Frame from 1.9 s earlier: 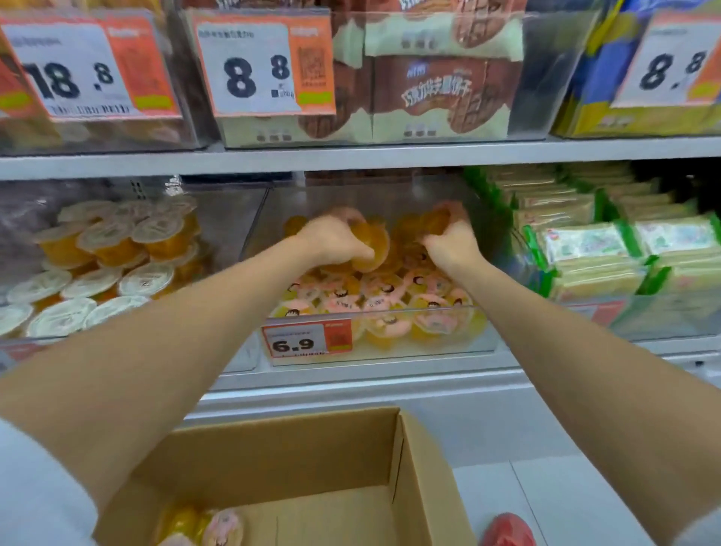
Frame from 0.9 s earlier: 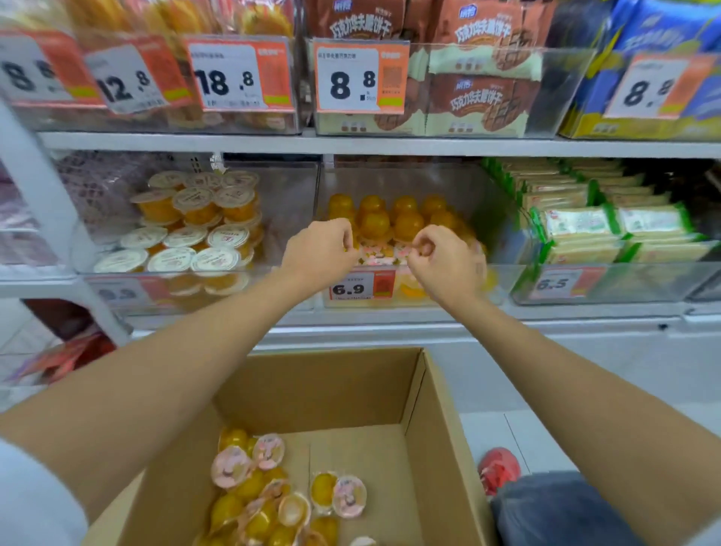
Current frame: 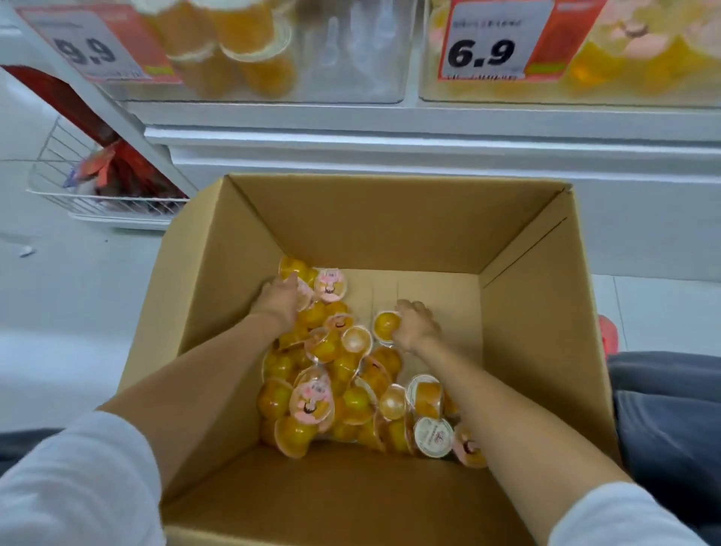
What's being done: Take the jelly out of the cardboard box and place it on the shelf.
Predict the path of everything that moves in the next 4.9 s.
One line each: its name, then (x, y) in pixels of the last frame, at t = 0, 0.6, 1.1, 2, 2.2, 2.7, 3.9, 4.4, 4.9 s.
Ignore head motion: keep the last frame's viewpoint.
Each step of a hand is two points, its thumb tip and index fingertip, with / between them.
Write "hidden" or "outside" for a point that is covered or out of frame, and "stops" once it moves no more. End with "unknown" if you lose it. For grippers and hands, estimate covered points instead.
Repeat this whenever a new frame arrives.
orange jelly cup with pink lid: (299, 293) (296, 303) (304, 277) outside outside outside stops
orange jelly cup with pink lid: (428, 347) (422, 342) (432, 335) outside outside outside stops
orange jelly cup with pink lid: hidden hidden hidden hidden hidden hidden hidden (396, 252) outside
orange jelly cup with pink lid: (386, 326) (386, 326) (386, 326) (386, 326) (386, 326) (386, 326) (383, 328) (444, 256) outside
left hand: (292, 309)/(292, 278) (284, 304)/(298, 280) (325, 292)/(298, 266) outside outside outside (331, 358)/(337, 325) (404, 277)/(385, 238) outside
right hand: (395, 333)/(397, 308) (404, 348)/(427, 333) (427, 318)/(432, 329) outside outside outside (401, 338)/(382, 313) (434, 267)/(440, 226) outside

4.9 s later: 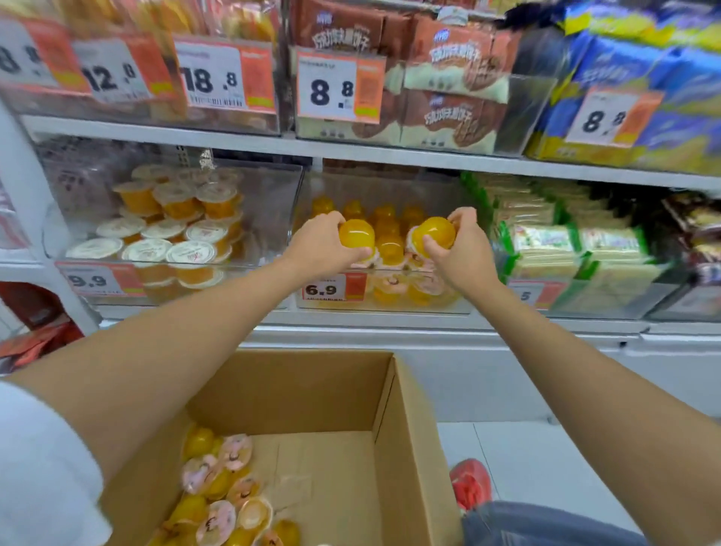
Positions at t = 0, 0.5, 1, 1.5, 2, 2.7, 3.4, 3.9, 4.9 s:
orange jelly cup with pink lid: (357, 238) (324, 255) (320, 255) stops
orange jelly cup with pink lid: (434, 236) (423, 251) stops
orange jelly cup with pink lid: outside outside outside outside outside (271, 390) (362, 253) (353, 258) (339, 255)
orange jelly cup with white lid: outside outside outside outside outside (334, 403) (424, 233) (415, 237) (266, 197)
left hand: (371, 251)/(347, 228) (324, 271)/(328, 247) (332, 248)/(332, 252) (255, 411)/(258, 420) outside (284, 390)/(292, 378) (367, 269)/(374, 253) (371, 260)/(375, 255) (137, 240)/(143, 229)
right hand: (425, 237)/(449, 220) (428, 251)/(432, 239) (426, 250)/(424, 234) (328, 425)/(322, 430) outside/(319, 545) (333, 382)/(332, 400) (423, 220)/(437, 210) (431, 214)/(421, 226) (256, 192)/(270, 205)

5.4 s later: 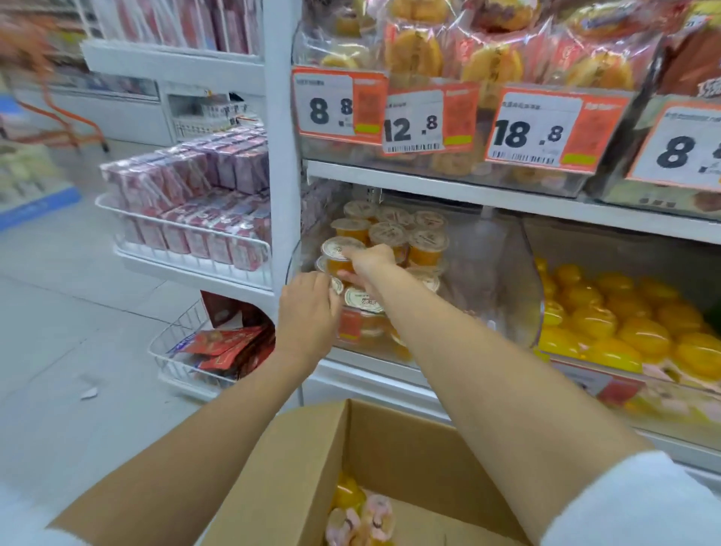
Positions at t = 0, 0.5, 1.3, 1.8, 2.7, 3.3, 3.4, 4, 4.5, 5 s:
orange jelly cup with pink lid: hidden hidden (350, 528) (345, 542) (632, 415) (682, 362) (684, 371) (674, 379) stops
orange jelly cup with pink lid: (377, 517) (377, 517) (377, 517) (372, 518) (684, 416) outside outside outside stops
left hand: (328, 289)/(327, 298) (357, 306)/(355, 315) (369, 524)/outside outside (662, 425)/(645, 387) (698, 387)/(694, 347) (711, 380)/(692, 350) (606, 426)/(605, 420) outside outside
right hand: (343, 249)/(353, 257) (428, 302)/(419, 300) (411, 526)/(423, 514) (375, 518)/(384, 516) (675, 386)/(683, 377) outside outside (648, 445)/(641, 433) outside outside

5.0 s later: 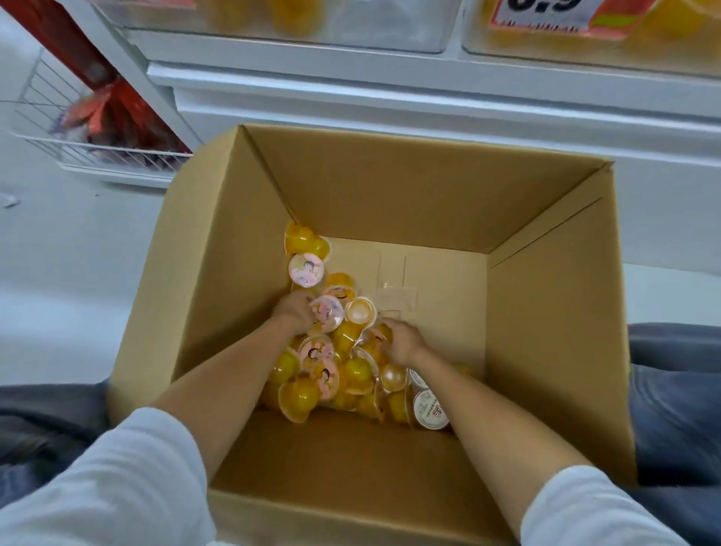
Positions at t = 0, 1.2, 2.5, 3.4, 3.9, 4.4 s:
orange jelly cup with pink lid: (300, 306) outside outside stops
orange jelly cup with pink lid: (381, 335) outside outside outside stops
orange jelly cup with pink lid: hidden hidden hidden (312, 371) (317, 361) (320, 354)
orange jelly cup with pink lid: (476, 417) (476, 417) (476, 417) (476, 417) (473, 420) (480, 395)
left hand: (318, 314)/(315, 308) outside outside (364, 280)/(371, 284) (335, 353)/(340, 337) (323, 374)/(328, 365)
right hand: (376, 343)/(376, 324) outside outside (464, 302)/(454, 303) (460, 430)/(465, 381) (475, 387)/(480, 382)

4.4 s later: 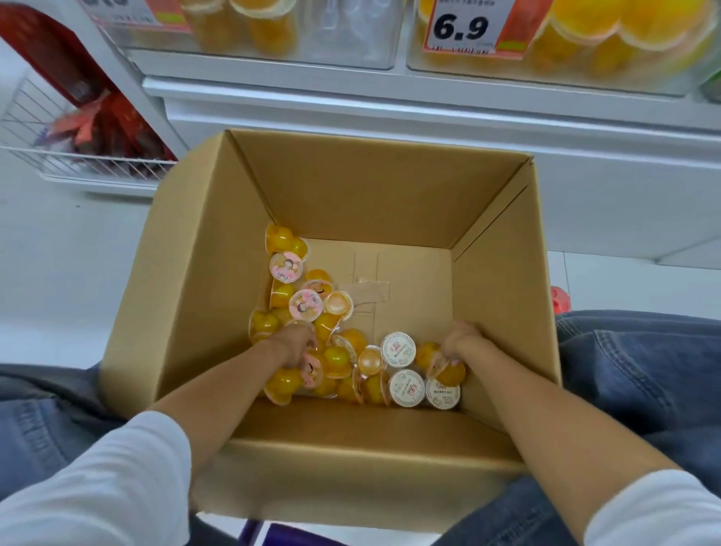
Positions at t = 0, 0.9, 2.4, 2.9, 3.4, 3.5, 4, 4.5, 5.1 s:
orange jelly cup with pink lid: (302, 343) outside outside stops
orange jelly cup with pink lid: (448, 368) outside hidden outside stops
orange jelly cup with white lid: (398, 349) (398, 349) (398, 349) (398, 349) (401, 350) (401, 350) (386, 306) (236, 34) outside
orange jelly cup with white lid: (443, 393) (443, 393) (443, 393) (443, 393) (440, 397) (442, 396) (415, 314) (317, 28) outside
left hand: (306, 362)/(310, 355) outside outside (352, 316)/(359, 309) (391, 349)/(389, 332) (392, 347)/(386, 337) (374, 307)/(368, 301) (225, 39)/(207, 37) outside
right hand: (444, 363)/(448, 358) outside outside (447, 334)/(450, 343) (429, 370)/(425, 363) (438, 371)/(433, 366) (425, 308)/(430, 308) (355, 35)/(370, 26) outside

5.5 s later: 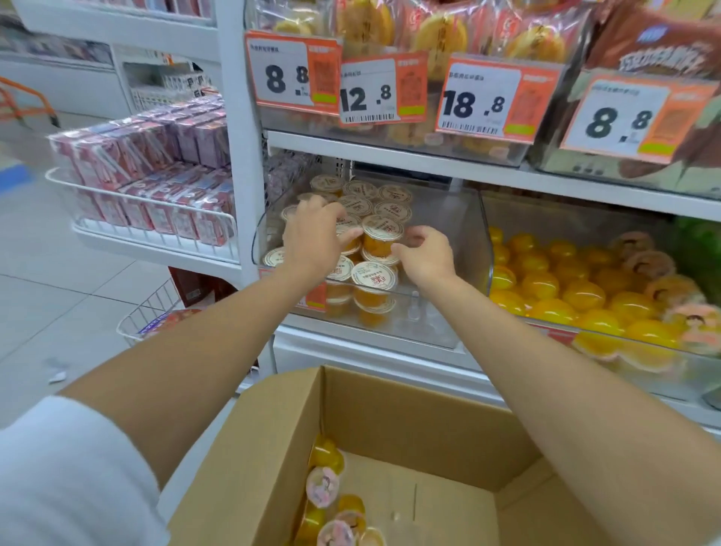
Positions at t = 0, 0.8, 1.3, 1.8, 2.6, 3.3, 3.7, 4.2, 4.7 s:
orange jelly cup with white lid: outside outside outside outside (332, 295) (289, 241) (283, 244) (283, 244) hidden
orange jelly cup with white lid: outside outside outside outside (384, 301) (330, 252) (325, 254) (325, 254) hidden
left hand: (359, 227)/(342, 218) outside outside outside (314, 295)/(303, 288) (277, 228)/(270, 226) (328, 286)/(326, 296) (365, 530)/(373, 525) outside/(369, 534)

